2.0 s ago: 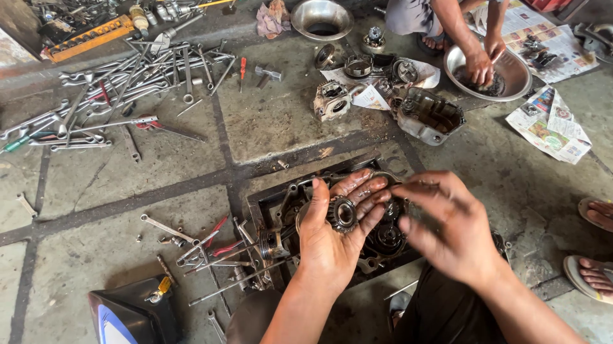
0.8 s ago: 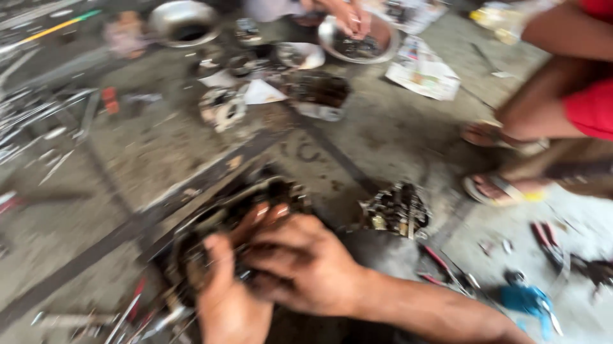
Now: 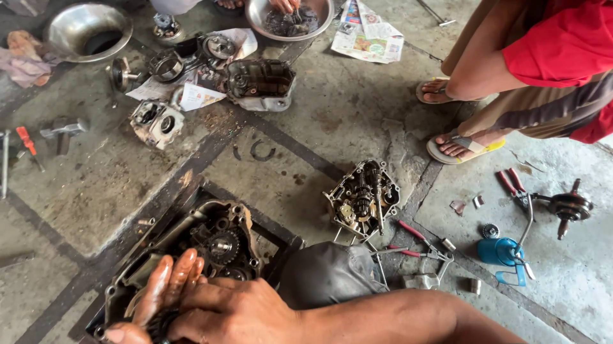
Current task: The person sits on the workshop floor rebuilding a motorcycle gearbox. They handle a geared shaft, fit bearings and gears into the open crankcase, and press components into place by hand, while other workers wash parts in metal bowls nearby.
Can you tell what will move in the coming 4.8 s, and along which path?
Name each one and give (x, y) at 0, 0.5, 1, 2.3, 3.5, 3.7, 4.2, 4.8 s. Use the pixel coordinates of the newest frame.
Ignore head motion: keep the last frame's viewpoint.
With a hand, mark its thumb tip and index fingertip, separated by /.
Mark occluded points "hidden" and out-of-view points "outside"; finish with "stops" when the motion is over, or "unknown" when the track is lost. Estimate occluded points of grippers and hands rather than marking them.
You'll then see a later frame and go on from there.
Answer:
steel gear with wide bore: (165, 327) (179, 334) (253, 244) (343, 193) hidden hidden hidden hidden
dark toothed gear: (223, 247) (223, 247) (223, 247) (223, 247) (223, 224) (210, 227) (197, 284) (211, 281)
left hand: (111, 324)/(167, 261) (109, 330)/(178, 260) (92, 340)/(156, 258) (141, 292)/(144, 258) (177, 270)/(144, 247) (196, 259)/(160, 240) (205, 260)/(194, 250) (204, 262)/(197, 264)
right hand: (198, 343)/(187, 333) outside/(180, 324) (261, 261)/(246, 219) (332, 190)/(335, 184) (255, 226)/(207, 209) (247, 230)/(193, 202) (240, 278)/(192, 247) (249, 279)/(206, 240)

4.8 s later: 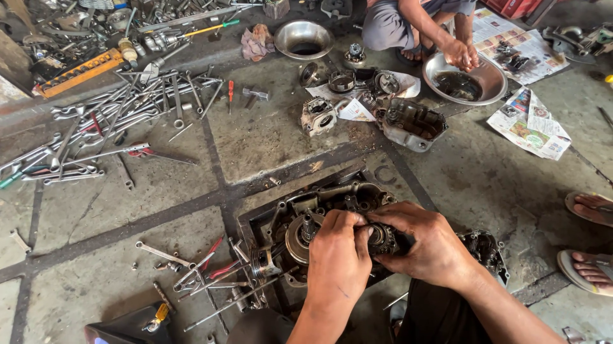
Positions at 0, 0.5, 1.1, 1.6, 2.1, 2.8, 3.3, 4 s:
dark toothed gear: (381, 238) (433, 186) (420, 191) (419, 197) (420, 195) (422, 197) (425, 198) (492, 213)
left hand: (367, 226)/(361, 224) (326, 211)/(332, 201) (371, 213)/(359, 216) (354, 233)/(346, 215) (350, 233)/(352, 213) (340, 228)/(353, 216) (378, 201)/(369, 200) (369, 214)/(368, 196)
right hand: (385, 260)/(372, 212) (436, 202)/(432, 178) (435, 191)/(411, 192) (427, 198)/(415, 201) (428, 198)/(415, 202) (434, 202)/(410, 200) (427, 210)/(408, 187) (493, 230)/(470, 209)

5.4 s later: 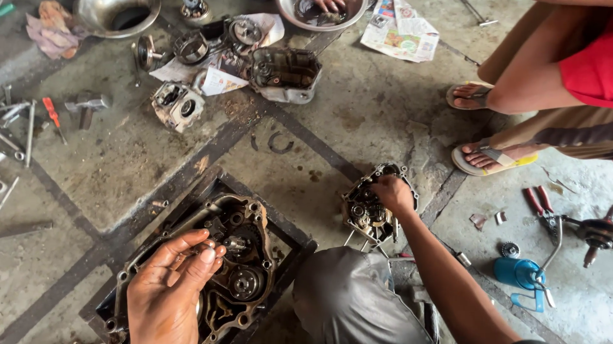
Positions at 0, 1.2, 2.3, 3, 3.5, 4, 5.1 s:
dark toothed gear: hidden hidden (350, 246) (342, 226) (378, 204) hidden (404, 194)
geared transmission shaft: hidden (401, 258) (394, 287) (386, 273) (405, 248) (439, 275) (456, 278)
left hand: (206, 255)/(204, 237) (389, 314)/(363, 254) (367, 257)/(355, 234) (352, 224)/(354, 223) (394, 204)/(378, 201) (430, 222)/(404, 227) (402, 190)/(392, 198)
right hand: (363, 183)/(375, 174) (401, 305)/(392, 256) (391, 321)/(384, 264) (381, 308)/(401, 272) (406, 263)/(406, 262) (446, 272)/(435, 291) (468, 294)/(467, 305)

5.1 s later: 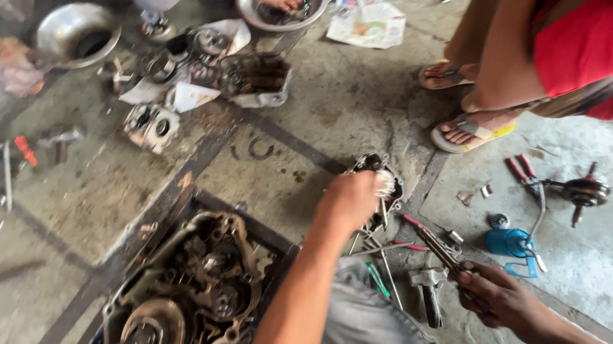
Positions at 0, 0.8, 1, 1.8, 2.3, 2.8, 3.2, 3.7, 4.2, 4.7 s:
dark toothed gear: (383, 183) (351, 171) (352, 167) hidden hidden hidden hidden hidden hidden hidden
geared transmission shaft: (444, 258) (383, 192) (393, 203) (426, 236) (435, 218) (429, 283) (439, 251) (367, 183) hidden hidden
left hand: (380, 180)/(373, 189) (355, 167)/(354, 180) (352, 168)/(344, 174) (363, 187)/(354, 192) (404, 155)/(421, 154) (398, 302)/(405, 262) (306, 277)/(310, 262) (148, 274)/(159, 279) (208, 267)/(201, 268) (212, 270)/(198, 257)
right hand: (459, 272)/(460, 283) (371, 200)/(389, 198) (391, 226)/(405, 208) (429, 262)/(434, 235) (444, 253)/(441, 232) (455, 307)/(429, 261) (466, 276)/(441, 237) (347, 182)/(374, 183) (291, 188)/(278, 170) (239, 245)/(224, 233)

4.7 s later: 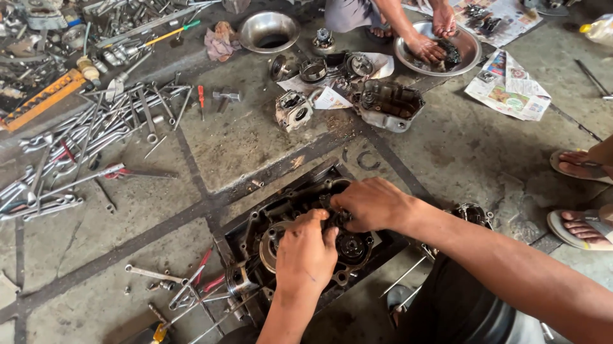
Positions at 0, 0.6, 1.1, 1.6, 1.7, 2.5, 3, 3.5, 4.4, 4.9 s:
steel-headed hammer: outside outside outside outside outside outside outside outside (388, 296) (367, 284)
left hand: (334, 228)/(324, 215) (336, 223)/(327, 211) (341, 223)/(331, 210) (347, 224)/(337, 212) (346, 224)/(337, 212) (344, 225)/(335, 212) (341, 226)/(330, 210) (348, 226)/(344, 213) (348, 215)/(336, 205) (348, 215)/(335, 208)
right hand: (350, 224)/(340, 211) (347, 221)/(351, 202) (348, 216)/(350, 203) (345, 200)/(348, 193) (339, 204)/(345, 195) (347, 219)/(348, 204) (344, 221)/(344, 204) (483, 291)/(491, 283) (385, 315)/(381, 312) (348, 264)/(347, 257)

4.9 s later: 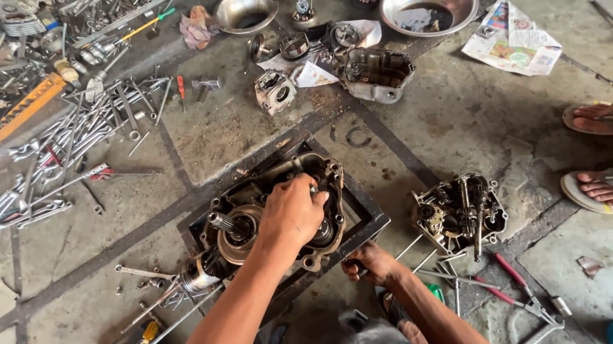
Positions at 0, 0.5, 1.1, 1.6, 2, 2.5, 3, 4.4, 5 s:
left hand: (324, 193)/(312, 187) (322, 194)/(310, 193) (323, 200)/(308, 190) (322, 198)/(308, 196) (311, 198)/(299, 188) (310, 197)/(301, 189) (308, 200)/(299, 186) (292, 197)/(288, 173) (293, 191)/(291, 177)
right hand: (334, 248)/(334, 240) (328, 234)/(334, 243) (338, 243)/(339, 249) (338, 251)/(339, 249) (336, 253)/(337, 247) (338, 236)/(340, 242) (334, 245)/(336, 245) (349, 259)/(350, 250) unknown

